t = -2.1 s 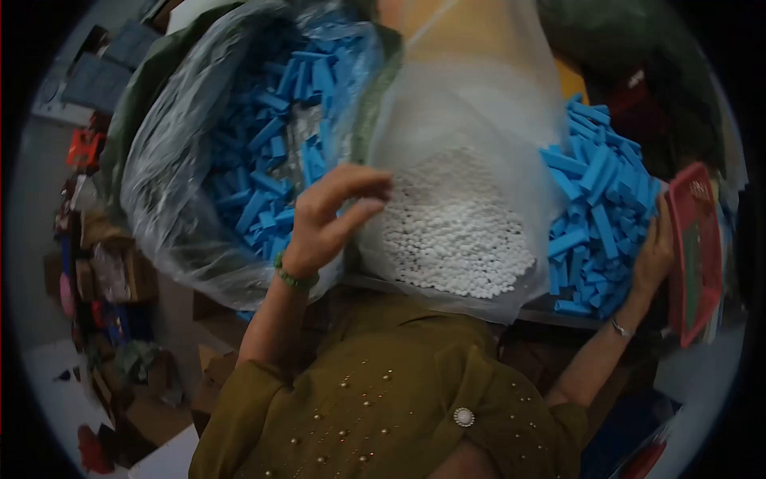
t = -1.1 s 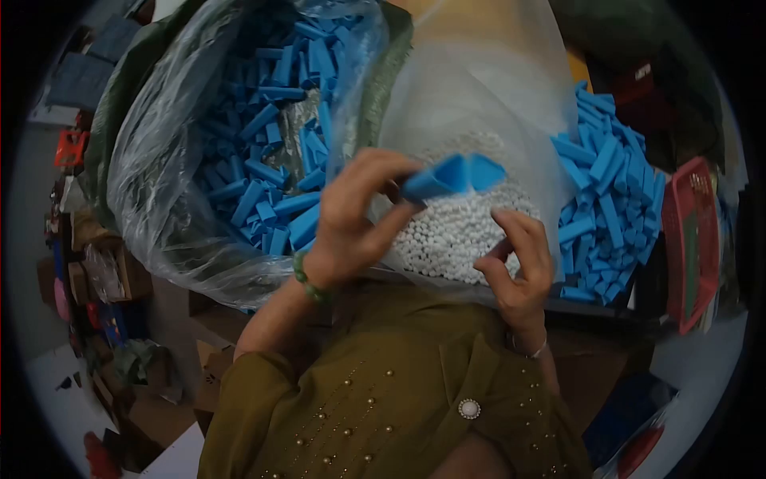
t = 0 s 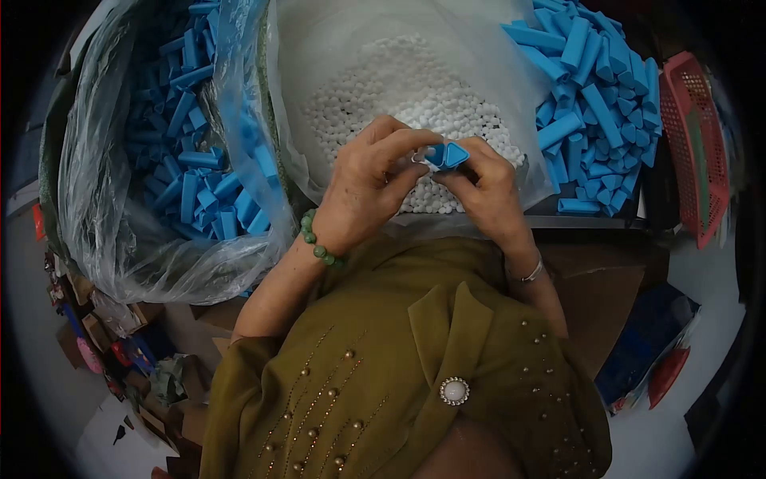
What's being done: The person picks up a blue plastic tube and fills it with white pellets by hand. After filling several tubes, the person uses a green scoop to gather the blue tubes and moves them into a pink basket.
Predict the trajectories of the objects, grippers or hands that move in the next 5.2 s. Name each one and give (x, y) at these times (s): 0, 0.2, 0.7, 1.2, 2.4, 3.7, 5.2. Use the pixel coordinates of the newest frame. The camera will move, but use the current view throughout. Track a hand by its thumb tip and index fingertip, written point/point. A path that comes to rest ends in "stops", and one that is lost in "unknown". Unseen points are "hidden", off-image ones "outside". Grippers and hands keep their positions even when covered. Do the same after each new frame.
blue triangular plastic tube: (445, 157) (434, 161) (444, 161) (450, 173) hidden hidden hidden
left hand: (417, 170)/(435, 137) (416, 169)/(437, 129) (410, 169)/(429, 129) (436, 187)/(449, 152) (399, 197)/(412, 164) (388, 161)/(382, 106) (419, 173)/(427, 141)
right hand: (438, 177)/(440, 150) (437, 177)/(437, 151) (437, 177)/(435, 152) (463, 177)/(435, 153) (613, 51)/(608, 32) (456, 184)/(452, 153) (438, 180)/(437, 151)

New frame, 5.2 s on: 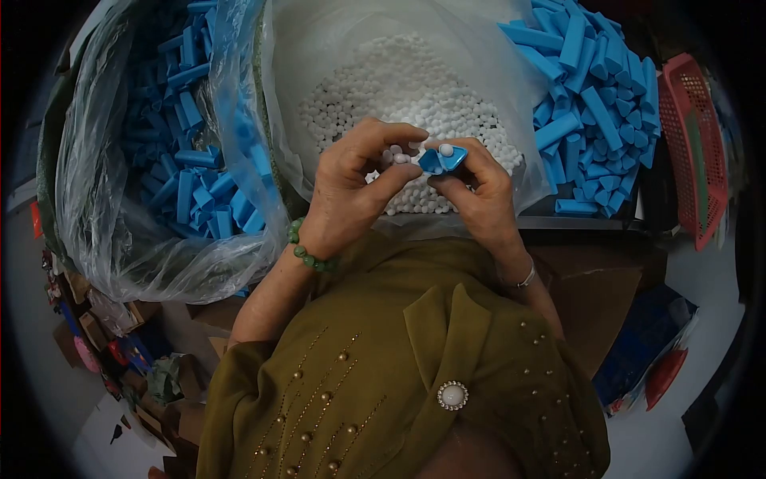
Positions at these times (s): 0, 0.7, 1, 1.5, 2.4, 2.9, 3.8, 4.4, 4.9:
blue triangular plastic tube: (440, 162) (440, 164) (444, 169) (439, 167) (446, 168) (438, 156) (440, 146) hidden hidden
left hand: (414, 172)/(422, 141) (407, 169)/(434, 136) (393, 159)/(412, 133) (423, 175)/(434, 151) (401, 165)/(399, 153) (422, 178)/(437, 137) (438, 157)/(447, 100) (452, 214)/(479, 177) (476, 164)/(512, 127)
right hand: (433, 179)/(432, 150) (432, 183)/(431, 154) (433, 190)/(431, 157) (429, 186)/(425, 164) (445, 181)/(440, 157) (436, 175)/(428, 148) (462, 145)/(435, 132) (612, 56)/(625, 37) (640, 141)/(659, 130)

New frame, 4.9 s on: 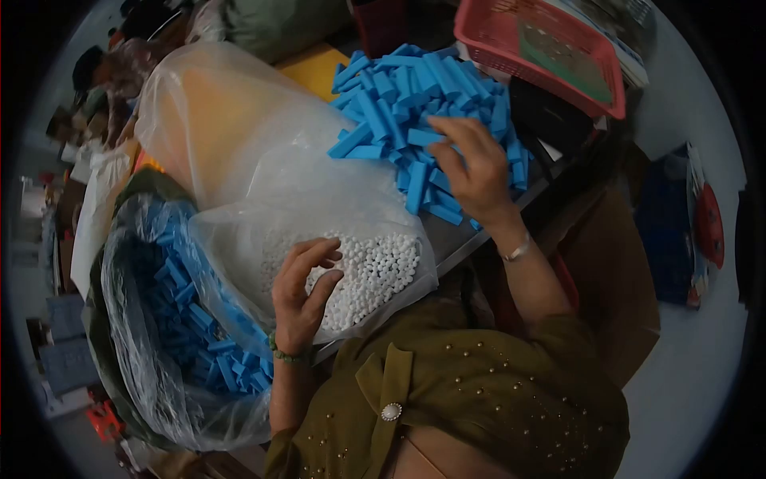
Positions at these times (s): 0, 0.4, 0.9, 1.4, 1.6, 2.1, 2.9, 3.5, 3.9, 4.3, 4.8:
green plastic scoop: (565, 57) (565, 57) (565, 57) (565, 57) (563, 59) (666, 131) (633, 219) (630, 237) (610, 260) (602, 259) (603, 250)
black pouch: (548, 116) (548, 116) (548, 116) (548, 116) (548, 116) (548, 116) (571, 118) (595, 127) stops
left hand: (340, 273)/(336, 242) (352, 342)/(341, 317) (336, 369)/(327, 347) (378, 308)/(378, 278) (394, 295)/(395, 262) (525, 200)/(545, 182) (561, 130)/(547, 135) (562, 150)/(563, 144) (530, 182)/(537, 174) (536, 172)/(540, 161) (510, 201)/(523, 190)
right hand: (432, 148)/(432, 126) (442, 208)/(431, 194) (417, 214)/(410, 198) (605, 88)/(580, 94) (588, 73)/(571, 77) (718, 170)/(714, 167) (668, 288)/(665, 289) (686, 290)/(678, 301) (690, 279)/(677, 297) (689, 271)/(674, 290) (694, 245)/(674, 265)

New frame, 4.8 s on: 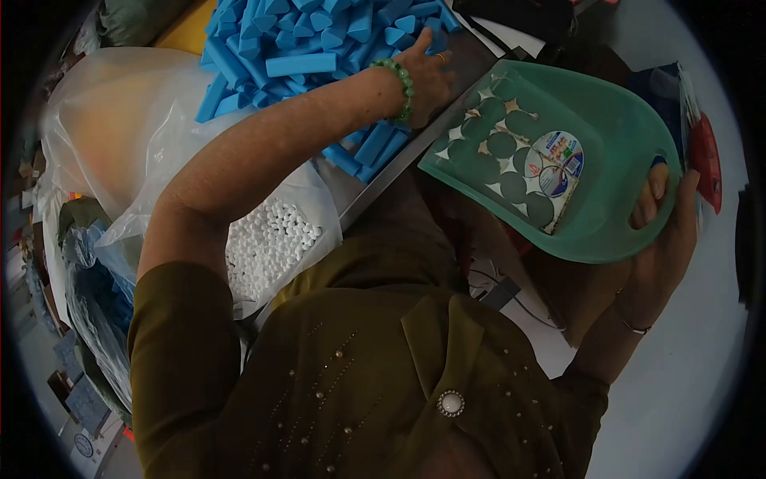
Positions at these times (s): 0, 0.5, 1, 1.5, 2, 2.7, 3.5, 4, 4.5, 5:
green plastic scoop: (553, 159) (550, 166) (547, 187) (581, 217) (498, 77) (482, 83) (463, 77) (425, 70) (420, 58) (315, 31)
heap of blue plastic tubes: (317, 42) (317, 42) (317, 42) (395, 5) (377, 25) (377, 40) (385, 25) (372, 20) (370, 1) outside
left hand: (415, 110)/(433, 94) (414, 142)/(436, 125) (448, 145)/(479, 118) unknown
right hand: (688, 169)/(659, 192) (693, 168)/(664, 193) (701, 255)/(677, 268) (615, 329)/(608, 255) (523, 95)/(495, 67) (512, 96)/(485, 74) (520, 89)/(488, 54) (460, 98)/(446, 61) (484, 78)/(458, 26) (365, 19)/outside

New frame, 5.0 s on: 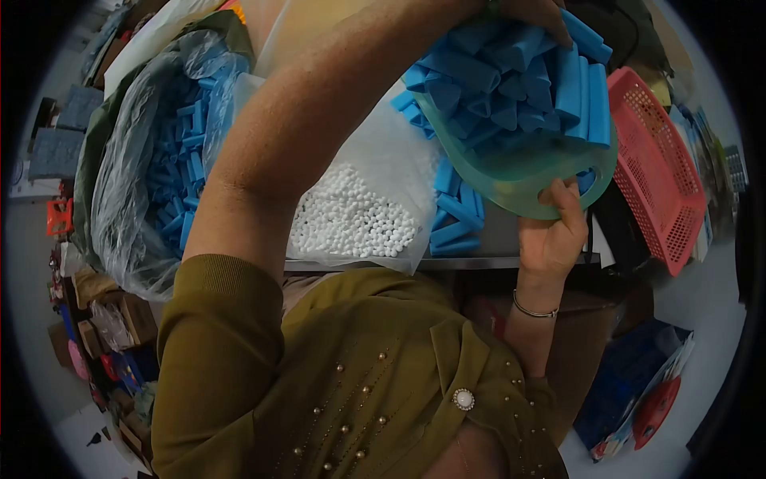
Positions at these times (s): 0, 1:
green plastic scoop: (521, 150) (130, 268)
heap of blue plastic tubes: (509, 74) (127, 205)
left hand: (490, 75)/(470, 45) (105, 266)/(104, 256)
right hand: (556, 185)/(559, 146) (128, 231)/(121, 219)

